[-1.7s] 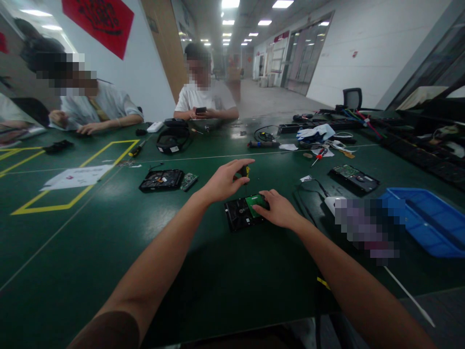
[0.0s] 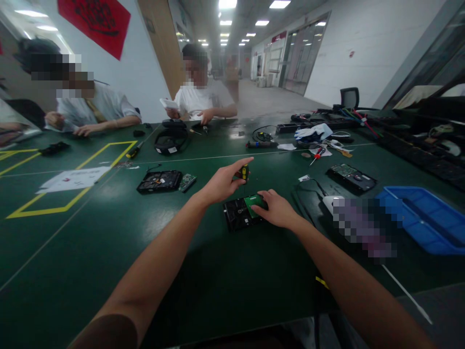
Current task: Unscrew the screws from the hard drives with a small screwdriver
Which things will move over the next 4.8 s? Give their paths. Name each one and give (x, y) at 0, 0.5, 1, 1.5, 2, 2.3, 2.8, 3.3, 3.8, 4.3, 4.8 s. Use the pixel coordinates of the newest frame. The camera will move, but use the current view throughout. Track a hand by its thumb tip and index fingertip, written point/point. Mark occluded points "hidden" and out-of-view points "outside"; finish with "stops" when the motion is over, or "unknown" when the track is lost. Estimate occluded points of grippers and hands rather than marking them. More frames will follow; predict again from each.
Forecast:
black and yellow screwdriver: (244, 174) (244, 172) (242, 173) (243, 174) (242, 173) (243, 172) (242, 171) (260, 181) (281, 179) (280, 187) (271, 189)
left hand: (243, 180)/(253, 157) (246, 183)/(252, 160) (249, 182)/(252, 157) (247, 182)/(253, 160) (247, 182)/(252, 159) (247, 181)/(252, 158) (248, 179)/(251, 156) (262, 187)/(262, 169) (238, 182)/(243, 184) (225, 196)/(225, 196) (241, 214)/(236, 192)
right hand: (254, 206)/(258, 194) (254, 206)/(258, 194) (253, 205)/(258, 194) (254, 206)/(258, 194) (253, 206)/(258, 195) (253, 206)/(258, 194) (254, 203)/(258, 191) (261, 192)/(262, 171) (278, 182)/(279, 174) (270, 184)/(274, 188) (263, 188)/(266, 190)

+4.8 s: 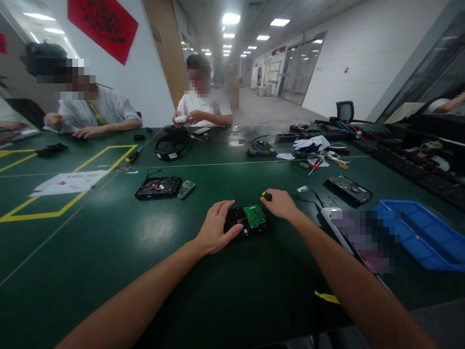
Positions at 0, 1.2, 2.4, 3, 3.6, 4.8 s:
black and yellow screwdriver: (270, 198) (261, 185) (268, 197) (273, 207) (272, 185) (264, 207)
left hand: (240, 224)/(236, 201) (247, 242)/(244, 206) (246, 239)/(245, 207) (245, 240)/(244, 208) (246, 240)/(244, 208) (250, 240)/(251, 209)
right hand: (262, 197)/(265, 198) (258, 187)/(260, 187) (267, 197)/(265, 195) (274, 206)/(270, 201) (271, 185)/(267, 181) (258, 207)/(258, 208)

